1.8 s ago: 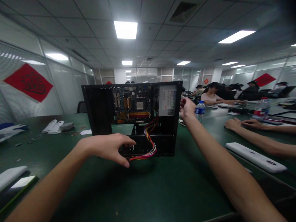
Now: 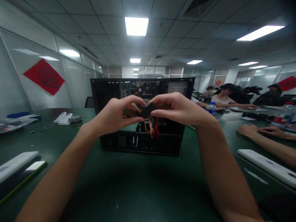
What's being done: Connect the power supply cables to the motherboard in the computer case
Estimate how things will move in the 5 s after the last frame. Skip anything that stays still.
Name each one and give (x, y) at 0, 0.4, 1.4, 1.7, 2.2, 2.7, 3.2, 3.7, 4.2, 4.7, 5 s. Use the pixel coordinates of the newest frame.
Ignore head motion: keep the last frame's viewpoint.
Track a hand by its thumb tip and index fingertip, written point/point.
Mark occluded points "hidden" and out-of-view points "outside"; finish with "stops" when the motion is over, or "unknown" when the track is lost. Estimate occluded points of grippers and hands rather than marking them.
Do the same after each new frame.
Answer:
multicolored power cable bundle with black connector: (151, 123) (151, 124) (153, 128) (153, 124) (154, 127) (154, 128) (153, 130) (154, 129) (155, 130) stops
left hand: (143, 121)/(144, 108) (144, 123)/(149, 103) (145, 129)/(144, 108) (144, 120)/(144, 109) (144, 119)/(141, 115) (144, 121)/(143, 117) (145, 124)/(144, 121) (147, 126)/(142, 120) (146, 128)/(145, 114) (145, 128)/(150, 102) (144, 129)/(149, 105)
right hand: (149, 117)/(145, 114) (146, 115)/(142, 113) (143, 125)/(134, 110) (144, 117)/(138, 101) (146, 118)/(139, 109) (152, 121)/(145, 114) (155, 125)/(147, 119) (155, 123)/(148, 116) (153, 125)/(146, 118) (150, 123)/(141, 112) (149, 123)/(139, 115)

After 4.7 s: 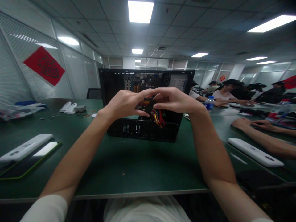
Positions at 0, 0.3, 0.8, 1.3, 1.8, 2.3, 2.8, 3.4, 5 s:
multicolored power cable bundle with black connector: (157, 117) (156, 116) (155, 115) (151, 111) (148, 108) (146, 112) (145, 115) stops
left hand: (147, 114)/(153, 91) (147, 115)/(152, 94) (145, 112)/(149, 99) (140, 106)/(142, 92) (141, 101)/(143, 97) (141, 108)/(144, 109) (143, 111)/(144, 111) stops
right hand: (153, 108)/(145, 99) (152, 109)/(143, 102) (150, 105)/(141, 92) (145, 99)/(137, 95) (148, 96)/(144, 95) (153, 108)/(150, 108) (151, 114)/(150, 113) (151, 114)/(149, 112) unknown

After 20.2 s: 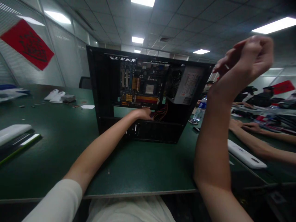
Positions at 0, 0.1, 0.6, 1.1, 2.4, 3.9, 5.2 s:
multicolored power cable bundle with black connector: (160, 113) (160, 113) (157, 112) (151, 108) (134, 81) (143, 88) (145, 118)
left hand: (153, 121)/(150, 120) (155, 121)/(152, 121) (154, 106)/(155, 103) (152, 92)/(155, 92) (124, 60)/(125, 64) (140, 64)/(141, 72) (139, 112)/(145, 110)
right hand: (263, 32)/(235, 52) (224, 30)/(206, 55) (147, 104)/(151, 107) (146, 107)/(148, 108) (149, 97)/(147, 95) (147, 105)/(147, 105) (136, 112)/(137, 111)

